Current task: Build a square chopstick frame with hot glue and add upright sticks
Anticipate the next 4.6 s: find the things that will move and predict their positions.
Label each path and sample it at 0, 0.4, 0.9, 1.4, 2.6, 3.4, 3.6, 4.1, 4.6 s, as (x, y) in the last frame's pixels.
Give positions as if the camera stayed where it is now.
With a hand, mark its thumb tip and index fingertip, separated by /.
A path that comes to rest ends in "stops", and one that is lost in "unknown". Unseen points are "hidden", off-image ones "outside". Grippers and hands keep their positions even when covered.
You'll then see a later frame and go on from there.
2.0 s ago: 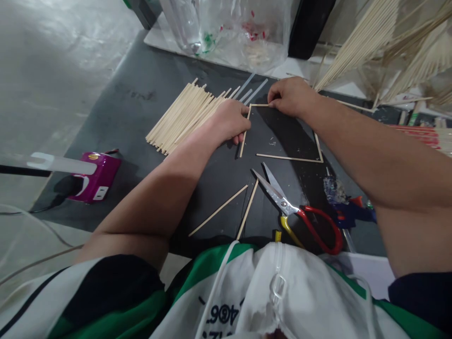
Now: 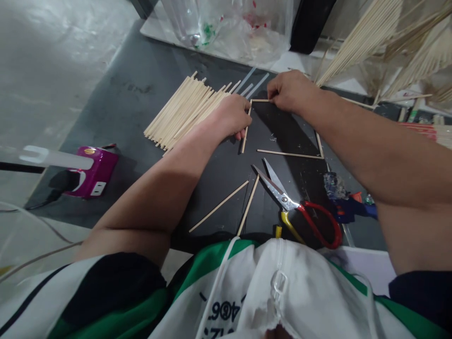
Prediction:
red and yellow scissors: (288, 203) (288, 203) (282, 195) (284, 197) (284, 204) (284, 204) (284, 204) (282, 204) (274, 206)
left hand: (248, 128)/(256, 122) (248, 125)/(255, 124) (246, 122)/(254, 124) (245, 119)/(254, 112) (248, 122)/(251, 114) (248, 121)/(253, 119) (248, 122)/(253, 118) (247, 121)/(249, 102) (251, 131)/(254, 118)
right hand: (272, 102)/(266, 105) (275, 106)/(268, 106) (267, 191)/(264, 192) (280, 203)/(271, 183) (256, 100)/(250, 100) (258, 101)/(250, 101) (259, 100)/(251, 96) (266, 172)/(263, 164) (256, 198)/(249, 191)

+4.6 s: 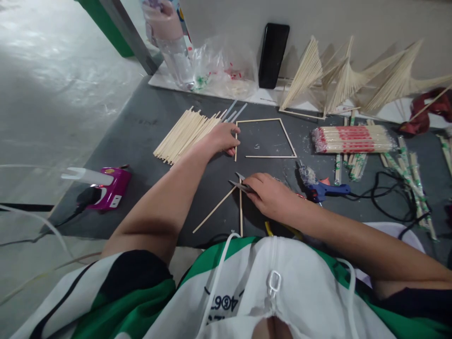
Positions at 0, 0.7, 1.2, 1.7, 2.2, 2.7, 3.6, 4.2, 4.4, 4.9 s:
blue hot glue gun: (318, 187) (319, 185) (285, 163) (267, 159) (264, 158) (264, 159) (301, 165) (336, 184) stops
left hand: (239, 144)/(240, 134) (239, 148)/(239, 137) (238, 149)/(239, 136) (237, 153)/(242, 135) (237, 152)/(242, 134) (237, 152)/(242, 133) (237, 152)/(243, 133) (236, 152)/(244, 133) (238, 151)/(242, 129) (231, 158)/(241, 145)
right hand: (249, 193)/(243, 189) (331, 191)/(319, 178) (276, 177)/(273, 177) (256, 174)/(260, 178) (253, 170)/(260, 173) (253, 172)/(259, 174) (288, 180)/(307, 178) (296, 181)/(288, 176) (260, 166)/(254, 169) (259, 158)/(255, 157)

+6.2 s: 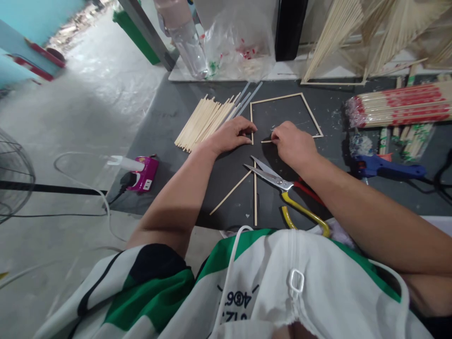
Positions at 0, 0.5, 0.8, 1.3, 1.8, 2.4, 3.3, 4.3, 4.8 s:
left hand: (248, 142)/(255, 133) (252, 142)/(256, 135) (255, 142)/(258, 135) (256, 142)/(259, 135) (256, 142)/(258, 135) (256, 141)/(262, 143) stops

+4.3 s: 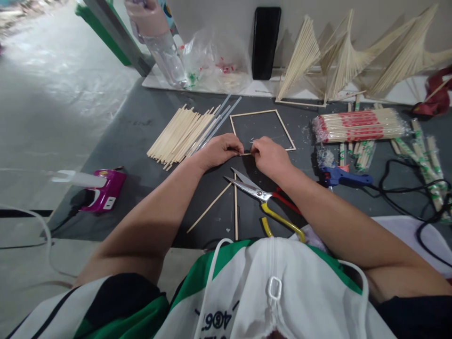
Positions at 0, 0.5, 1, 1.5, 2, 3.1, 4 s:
left hand: (237, 153)/(241, 157) (237, 152)/(241, 156) (235, 152)/(242, 156) (236, 153)/(241, 156) (236, 154)/(241, 156) (246, 115)/(252, 112) (247, 119)/(253, 116)
right hand: (257, 153)/(251, 155) (256, 151)/(250, 154) (267, 166)/(248, 153) (291, 154)/(275, 125) (290, 154)/(275, 125) (291, 151)/(276, 128) (291, 151)/(277, 128)

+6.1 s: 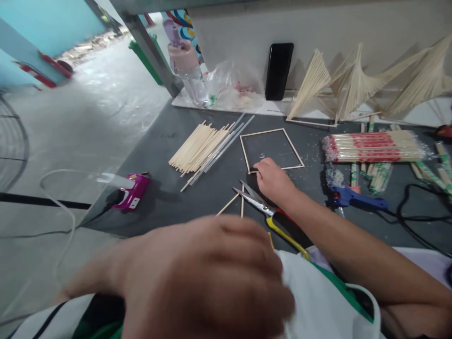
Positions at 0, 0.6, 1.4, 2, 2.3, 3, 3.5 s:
left hand: (262, 323)/(296, 319) (246, 169)/(251, 170) stops
right hand: (259, 172)/(252, 171) (257, 169)/(254, 173) (260, 171)/(255, 174) (261, 171)/(255, 173) (260, 170)/(254, 172) (361, 198)/(348, 176) (330, 198)/(327, 192)

